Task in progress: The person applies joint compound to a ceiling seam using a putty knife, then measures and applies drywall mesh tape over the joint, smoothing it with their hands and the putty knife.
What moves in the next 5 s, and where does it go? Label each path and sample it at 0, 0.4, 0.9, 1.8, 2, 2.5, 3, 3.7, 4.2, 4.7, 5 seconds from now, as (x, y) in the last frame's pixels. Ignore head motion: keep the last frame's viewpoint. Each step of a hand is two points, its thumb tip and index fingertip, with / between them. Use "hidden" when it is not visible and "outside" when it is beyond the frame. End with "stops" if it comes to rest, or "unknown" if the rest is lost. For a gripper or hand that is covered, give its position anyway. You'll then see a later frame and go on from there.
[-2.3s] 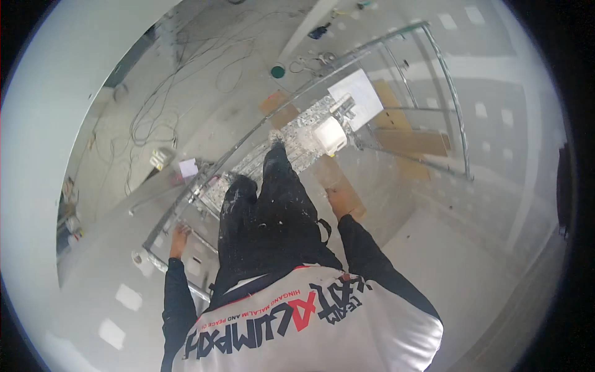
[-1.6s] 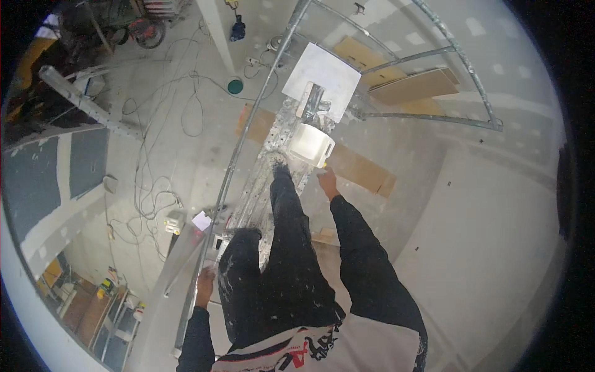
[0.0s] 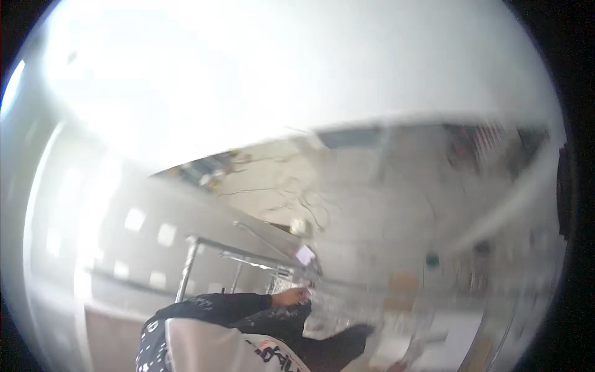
metal putty knife with white handle: (412, 351) (373, 275) (330, 256) (327, 251) (325, 248) (301, 239) (296, 242) (293, 244) (291, 239) (288, 235) (292, 234)
left hand: (293, 291)/(296, 291) (251, 271)/(252, 266) (187, 264)/(178, 257) (187, 278)/(183, 275) (170, 265)/(167, 262) (62, 148)/(55, 145) (52, 127)/(48, 124) stops
right hand: (390, 351)/(395, 350) (363, 296)/(366, 292) (313, 269)/(319, 265) (294, 268)/(298, 263) (299, 268)/(304, 266) (275, 260)/(282, 259) (264, 260)/(271, 260) stops

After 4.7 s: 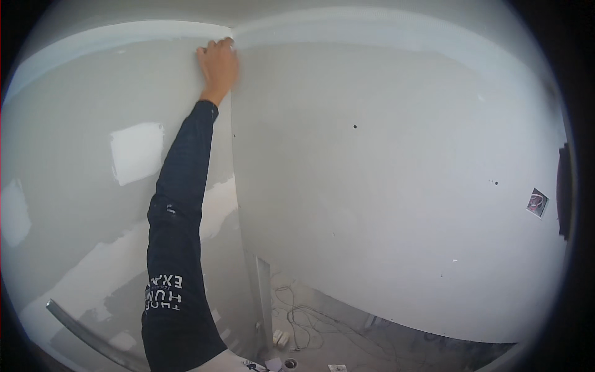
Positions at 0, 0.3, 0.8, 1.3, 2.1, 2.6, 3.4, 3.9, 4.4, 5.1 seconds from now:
metal putty knife with white handle: (337, 368) (341, 369) (337, 371) (333, 371) (345, 333) (357, 47) (350, 35) (352, 32) (342, 30) (310, 25)
left hand: (235, 45)/(234, 41) (220, 36)/(223, 30) (221, 30)/(218, 26) (225, 35)/(221, 36) (233, 50)/(226, 44) (278, 27)/(268, 16) (283, 30)/(269, 19) (306, 29)/(294, 13) (300, 49)/(284, 32) outside
right hand: outside outside outside outside (361, 353)/(365, 343) (407, 58)/(392, 39) (396, 35)/(380, 21) (395, 26)/(374, 13) (386, 26)/(368, 15) (358, 17)/(339, 8)

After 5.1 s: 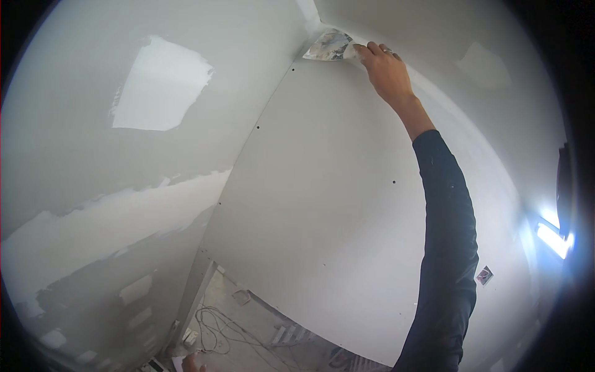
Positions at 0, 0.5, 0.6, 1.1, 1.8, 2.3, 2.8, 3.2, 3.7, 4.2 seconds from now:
metal putty knife with white handle: (334, 46) (328, 42) (327, 42) (342, 52) (371, 68) (378, 73) (421, 104) (404, 99) (442, 122) (462, 149)
left hand: (206, 367)/(196, 355) (196, 369)/(186, 355) (197, 369)/(186, 355) (202, 367)/(191, 352) outside/(204, 359) (210, 370)/(204, 356) (211, 367)/(207, 354) (209, 362)/(204, 350) (208, 363)/(202, 350) (226, 277)/(226, 262)
right hand: (371, 57)/(361, 44) (360, 52)/(352, 40) (360, 53)/(351, 40) (376, 62)/(367, 48) (407, 82)/(394, 64) (414, 88)/(402, 69) (449, 122)/(443, 105) (438, 117)/(429, 97) (472, 145)/(465, 124) (483, 173)/(480, 155)

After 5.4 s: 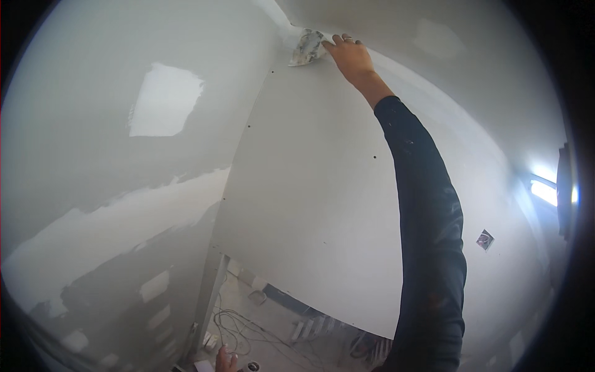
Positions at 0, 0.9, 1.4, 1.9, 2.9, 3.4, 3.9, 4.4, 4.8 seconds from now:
metal putty knife with white handle: (311, 48) (376, 71) (384, 74) (399, 84) (414, 93) (413, 89) (419, 88) (476, 126) (390, 74)
left hand: (245, 370)/(235, 353) (215, 346)/(208, 333) (207, 328)/(204, 315) (212, 319)/(212, 308) (318, 140)/(320, 117) (392, 74)/(397, 57) (384, 65)/(390, 49) (391, 68)/(395, 52) (343, 63)/(340, 48)
right hand: (342, 51)/(329, 40) (419, 85)/(401, 67) (423, 92)/(407, 71) (435, 100)/(420, 80) (449, 117)/(437, 94) (446, 110)/(435, 88) (454, 110)/(442, 86) (499, 149)/(493, 125) (426, 89)/(408, 68)

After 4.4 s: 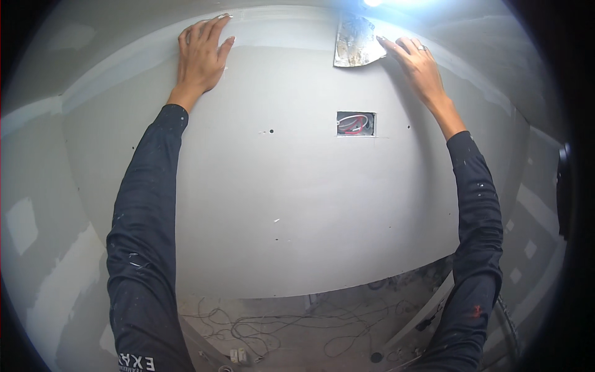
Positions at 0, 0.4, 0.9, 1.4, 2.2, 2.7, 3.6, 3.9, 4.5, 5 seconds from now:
metal putty knife with white handle: (360, 43) (236, 43) (303, 46) (120, 81) (93, 98) (75, 106) (156, 61) (198, 49) (277, 40) (330, 46)
left hand: (234, 36)/(232, 15) (178, 64)/(166, 50) (191, 330)/(178, 319) (208, 364)/(197, 357) outside/(193, 367) outside/(190, 369) (233, 371)/(220, 362) (245, 365)/(232, 358) (259, 362)/(247, 355) (264, 359)/(252, 351)
right hand: (397, 54)/(380, 34) (285, 35)/(255, 24) (336, 55)/(320, 38) (149, 58)/(127, 61) (113, 79)/(95, 82) (86, 94)/(77, 93) (189, 42)/(164, 41) (240, 32)/(208, 28) (324, 38)/(292, 25) (368, 51)/(343, 35)

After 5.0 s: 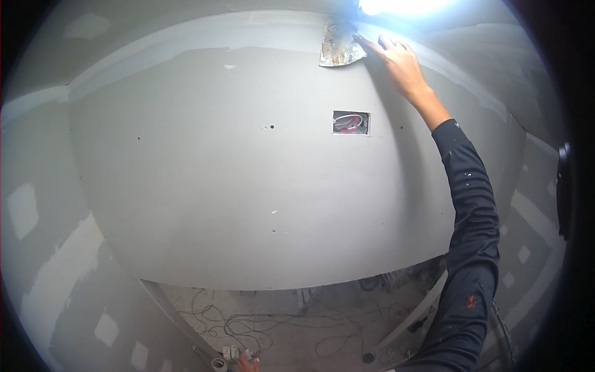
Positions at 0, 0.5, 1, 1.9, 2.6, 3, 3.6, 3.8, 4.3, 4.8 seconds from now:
metal putty knife with white handle: (344, 45) (391, 119) (387, 310) (365, 312) (403, 139) (351, 43) (396, 54) (415, 63) (399, 60) (442, 74)
left hand: (254, 358)/(243, 349) (298, 85)/(293, 59) (356, 36)/(340, 26) (350, 32)/(325, 18) (299, 31)/(295, 14) (300, 29)/(299, 12) (307, 31)/(306, 12) (326, 38)/(324, 17) (360, 47)/(365, 28) (356, 46)/(362, 25)
right hand: (384, 52)/(358, 33) (419, 154)/(411, 126) (384, 332)/(389, 320) (372, 334)/(373, 325) (433, 166)/(422, 141) (393, 48)/(368, 27) (431, 69)/(408, 46) (446, 80)/(427, 58) (439, 74)/(415, 51) (470, 90)/(451, 69)

